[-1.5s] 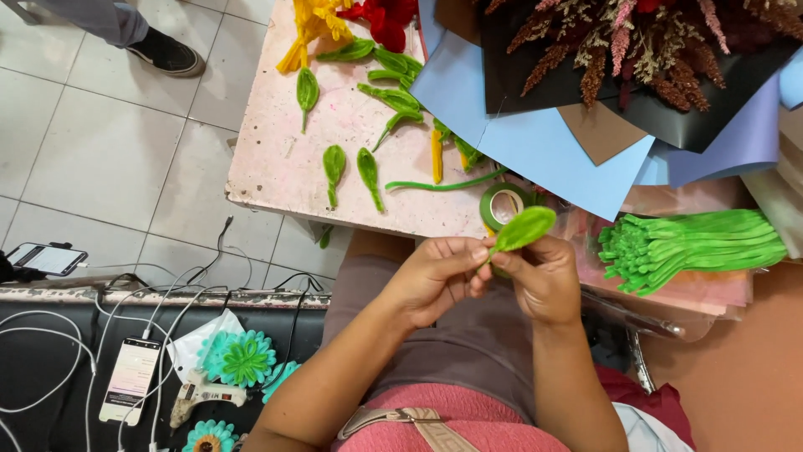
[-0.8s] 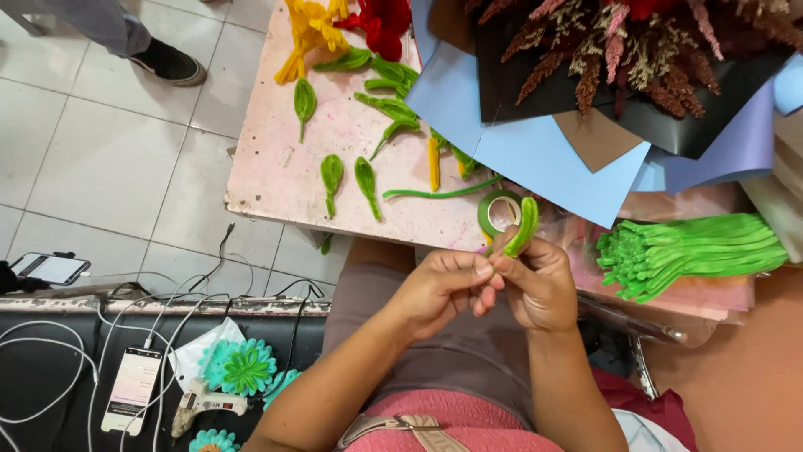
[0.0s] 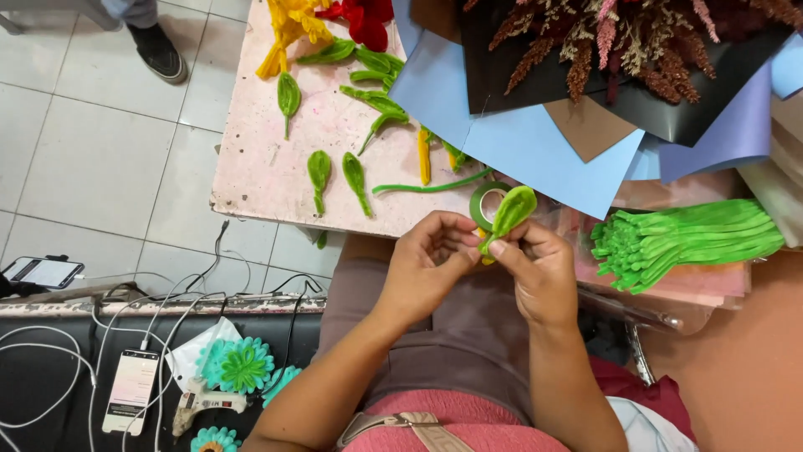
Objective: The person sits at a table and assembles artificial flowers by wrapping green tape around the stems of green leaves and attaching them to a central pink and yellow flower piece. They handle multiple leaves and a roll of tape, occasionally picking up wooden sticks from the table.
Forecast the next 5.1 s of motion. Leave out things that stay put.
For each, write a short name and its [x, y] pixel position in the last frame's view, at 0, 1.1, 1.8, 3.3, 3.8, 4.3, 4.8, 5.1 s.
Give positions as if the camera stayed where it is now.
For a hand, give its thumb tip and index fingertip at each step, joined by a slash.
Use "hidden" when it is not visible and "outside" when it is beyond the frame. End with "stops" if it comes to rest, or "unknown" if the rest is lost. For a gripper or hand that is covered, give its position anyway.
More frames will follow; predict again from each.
green pipe-cleaner leaf: [511, 213] [477, 203] [462, 204] [456, 173] [461, 184] [454, 170] [458, 183] [481, 183]
left hand: [480, 252]/[474, 228] [484, 231]/[479, 229] [474, 226]/[473, 227] [468, 200]/[474, 211] [462, 209]/[458, 208] [460, 208]/[449, 213] [470, 228]/[470, 240] [475, 236]/[476, 242]
right hand: [491, 240]/[505, 245] [477, 243]/[484, 244] [470, 240]/[473, 239] [481, 217]/[476, 229] [468, 214]/[461, 210] [469, 207]/[466, 209] [512, 181]/[469, 194] [475, 208]/[482, 219]

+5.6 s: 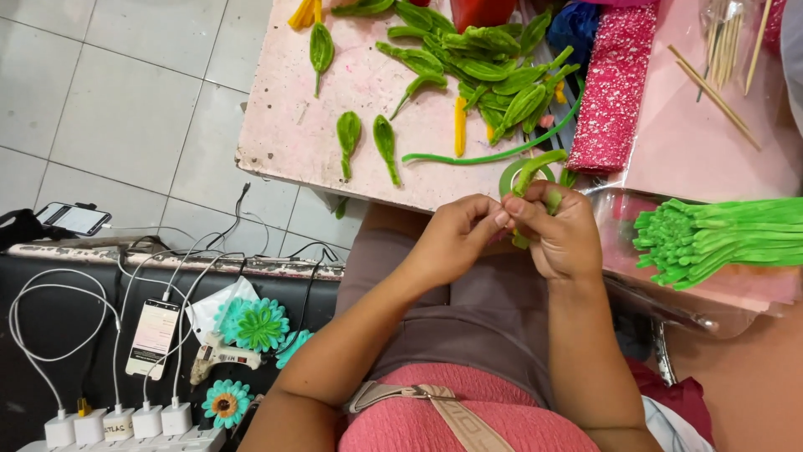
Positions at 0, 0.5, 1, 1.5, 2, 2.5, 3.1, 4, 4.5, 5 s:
green pipe-cleaner leaf: [532, 168] [519, 165] [311, 75] [292, 58] [291, 76] stops
roll of green floral tape: [524, 182] [524, 182] [524, 182] [524, 182] [524, 182] [524, 182] [519, 173] [528, 166] stops
strip of green floral tape: hidden hidden hidden hidden hidden hidden [448, 208] [402, 269] [421, 276] [477, 261]
left hand: [505, 217]/[505, 233] [488, 214]/[484, 214] [318, 123]/[316, 134] [314, 107]/[306, 118] [372, 158]/[368, 138] [480, 205]/[479, 193] [384, 216]/[386, 212] [299, 320]/[295, 323] [387, 249]/[388, 241] [412, 167]/[382, 159]
right hand: [504, 200]/[520, 201] [490, 193]/[507, 200] [536, 176]/[525, 167] [512, 204]/[524, 163] [497, 212]/[512, 142] [470, 240]/[500, 138] [523, 169]/[539, 138] [537, 152]/[555, 137] [392, 251]/[388, 232] [456, 193]/[456, 198]

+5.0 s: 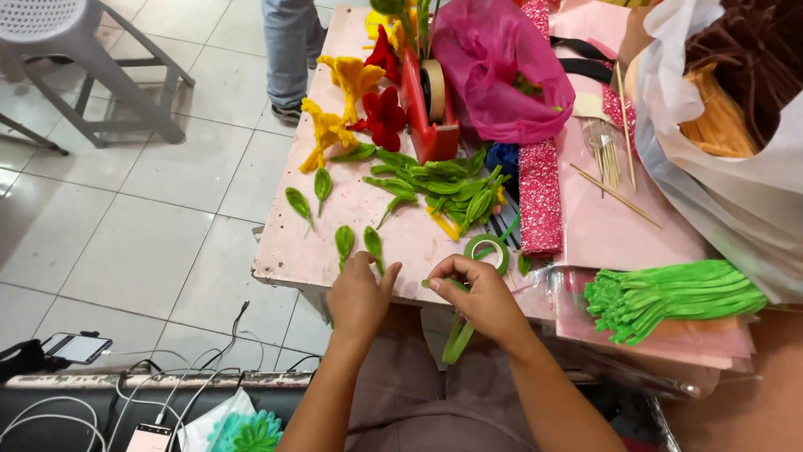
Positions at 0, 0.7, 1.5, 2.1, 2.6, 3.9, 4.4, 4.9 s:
green pipe-cleaner leaf: [374, 246] [461, 242] [503, 267] [507, 274] [505, 261] [467, 267] [463, 256] [474, 260]
strip of green floral tape: [457, 336] [487, 338] [485, 325] [491, 337] [489, 321] [489, 344] [475, 342] [467, 342]
left hand: [397, 266]/[371, 262] [445, 266]/[438, 258] [478, 288]/[484, 289] [484, 295]/[484, 289] [495, 300]/[483, 290] [472, 281]/[479, 282] [479, 287]/[478, 280] [480, 276]/[495, 281]
right hand: [432, 281]/[433, 285] [475, 272]/[472, 268] [485, 281]/[490, 283] [494, 291]/[500, 286] [498, 289]/[503, 287] [486, 294]/[482, 289] [480, 292]/[483, 297] [483, 303]/[477, 289]

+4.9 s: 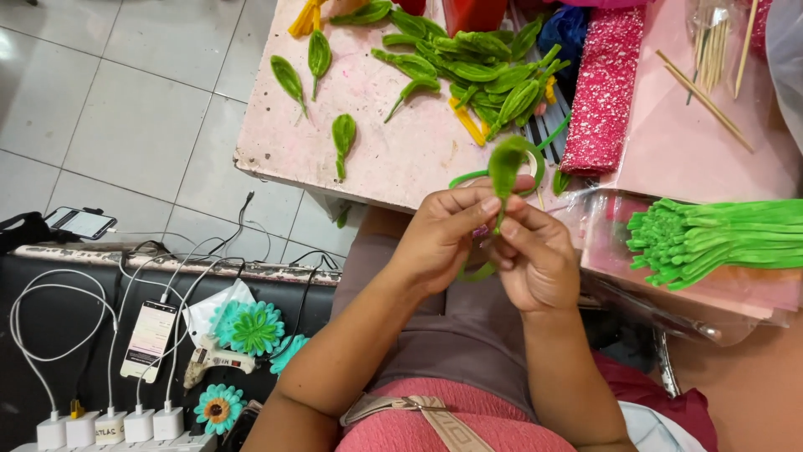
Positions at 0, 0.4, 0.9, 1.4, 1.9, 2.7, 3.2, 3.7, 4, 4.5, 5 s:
green pipe-cleaner leaf: [504, 172] [497, 174] [493, 181] [511, 170] [500, 160] [530, 153] [542, 172] [543, 176] [529, 182] [414, 140] [414, 157]
strip of green floral tape: [478, 270] [478, 272] [488, 273] [495, 271] [506, 269] [513, 257] [504, 261] [509, 258] [507, 260] [499, 267] [483, 265]
left hand: [510, 194]/[528, 203] [502, 207]/[505, 216] [520, 209]/[516, 222] [517, 209]/[528, 212] [501, 209]/[493, 200] [500, 206]/[505, 204] [498, 218]/[501, 191] [504, 232]/[499, 203] [487, 227]/[484, 206] [399, 180]/[389, 153] [355, 184]/[336, 172]
right hand: [505, 224]/[499, 207] [502, 229]/[495, 218] [501, 237]/[496, 234] [508, 234]/[501, 218] [508, 214]/[507, 209] [597, 183]/[512, 186] [518, 202]/[525, 211] [512, 207]/[522, 210] [498, 203]/[513, 203] [515, 208]/[509, 180] [501, 226]/[507, 204]

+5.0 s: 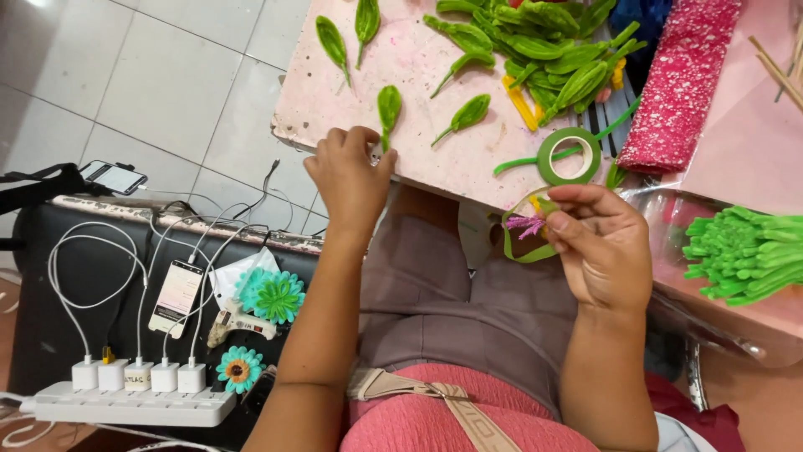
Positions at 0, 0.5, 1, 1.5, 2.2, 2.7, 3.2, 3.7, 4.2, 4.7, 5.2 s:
green pipe-cleaner leaf: [388, 113] [521, 156] [543, 170] [563, 180] [568, 170] [577, 180] [574, 167] [564, 169] [532, 165] [537, 173] [543, 166]
strip of green floral tape: [523, 255] [507, 245] [511, 257] [526, 250] [525, 255] [531, 254] [539, 250] [536, 239] [557, 221] [523, 251] [564, 223]
left hand: [391, 157]/[373, 143] [477, 185]/[473, 193] [507, 204]/[503, 222] [522, 210]/[530, 207] [530, 192]/[533, 181] [537, 201]/[536, 207] [548, 211]/[548, 200] [529, 206]/[537, 201] [532, 190]/[527, 192] [539, 191]/[543, 201] [542, 201]/[534, 192]
right hand: [549, 216]/[557, 192] [509, 199]/[522, 186] [517, 200]/[525, 206] [529, 199]/[537, 202] [537, 194]/[543, 198] [546, 200]/[554, 197] [550, 195]/[557, 200] [531, 190]/[547, 201] [532, 193]/[538, 194] [538, 210]/[534, 206] [534, 194]/[547, 194]

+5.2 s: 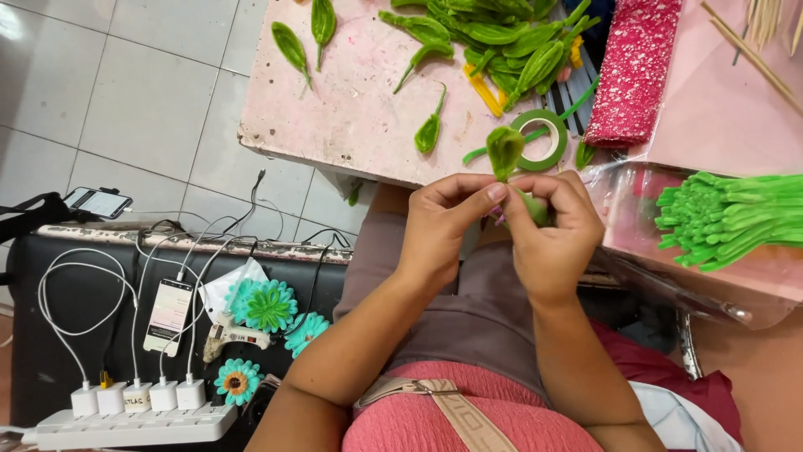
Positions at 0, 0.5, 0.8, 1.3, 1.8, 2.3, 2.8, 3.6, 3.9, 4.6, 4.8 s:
green pipe-cleaner leaf: [504, 154] [478, 154] [498, 149] [523, 154] [528, 143] [551, 146] [549, 164] [534, 135] [525, 142] [523, 162] [511, 157]
strip of green floral tape: [532, 210] [509, 234] [501, 239] [512, 224] [526, 231] [532, 227] [525, 230] [521, 219] [517, 221] [542, 207] hidden
left hand: [507, 190]/[501, 181] [493, 179]/[492, 176] [500, 184]/[508, 191] [521, 195]/[526, 189] [527, 185]/[526, 182] [543, 189]/[537, 186] [542, 209]/[526, 201] [531, 186]/[522, 178] [525, 185]/[525, 185] [522, 192]/[509, 181] [513, 201]/[504, 198]
right hand: [500, 183]/[512, 182] [511, 189]/[507, 188] [510, 201]/[504, 190] [535, 204]/[529, 192] [536, 204]/[532, 204] [540, 200]/[545, 198] [536, 208]/[535, 201] [522, 191]/[525, 194] [531, 203]/[525, 202] [513, 194]/[524, 186] [517, 201]/[515, 198]

